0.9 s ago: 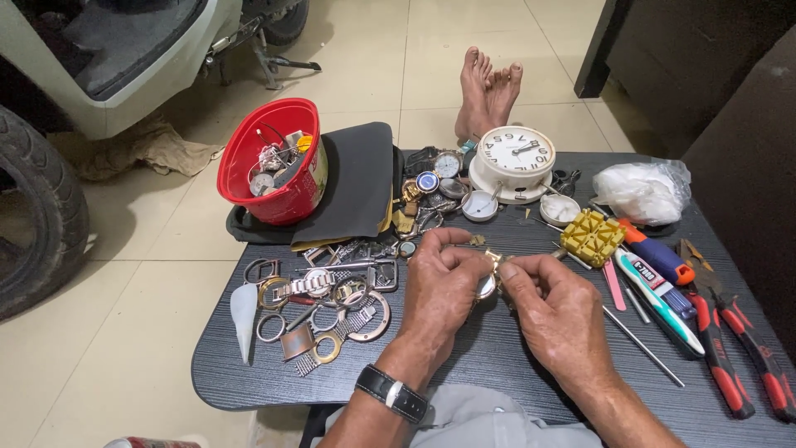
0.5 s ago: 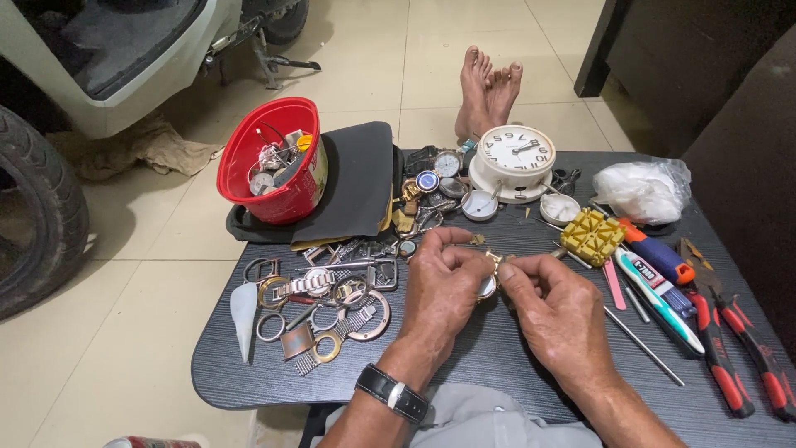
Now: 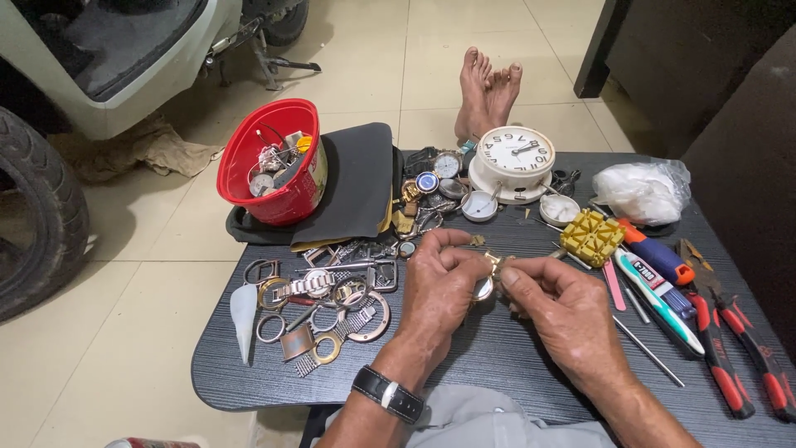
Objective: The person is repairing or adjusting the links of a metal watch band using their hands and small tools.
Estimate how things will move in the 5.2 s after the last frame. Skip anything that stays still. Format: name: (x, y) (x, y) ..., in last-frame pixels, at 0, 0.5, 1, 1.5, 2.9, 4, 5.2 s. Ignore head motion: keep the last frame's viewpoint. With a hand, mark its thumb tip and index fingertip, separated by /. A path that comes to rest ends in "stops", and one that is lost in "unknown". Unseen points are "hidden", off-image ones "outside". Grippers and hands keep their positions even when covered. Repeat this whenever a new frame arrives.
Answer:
gold wristwatch case: (484, 285) (487, 290) (492, 294) (487, 295) (489, 299) (492, 300) (487, 293)
left hand: (487, 266)/(472, 237) (490, 268)/(481, 242) (494, 276)/(478, 244) (492, 276)/(479, 245) (494, 280)/(484, 251) (497, 280)/(486, 250) (492, 272)/(476, 246)
right hand: (508, 280)/(501, 275) (514, 273)/(506, 280) (511, 269)/(504, 281) (525, 273)/(513, 293) (515, 288)/(508, 301) (529, 271)/(514, 287) (540, 279)/(530, 287)

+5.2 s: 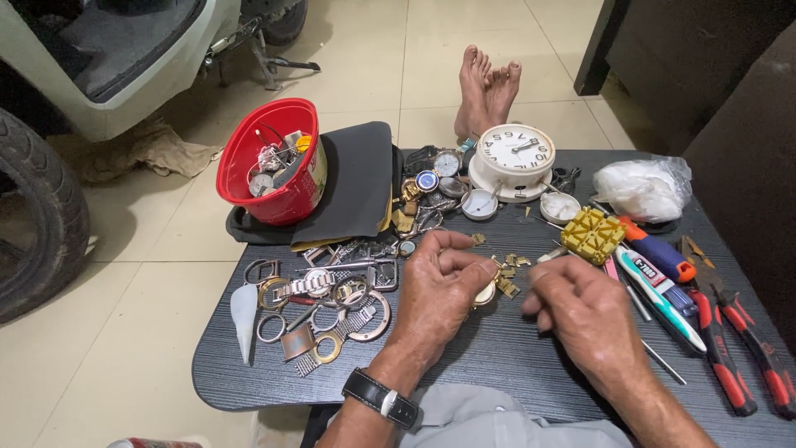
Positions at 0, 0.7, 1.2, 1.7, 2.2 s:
right hand: (538, 277)/(528, 285) (508, 321)/(501, 311) (527, 298)/(523, 305) (509, 285)/(506, 267) (521, 280)/(531, 252)

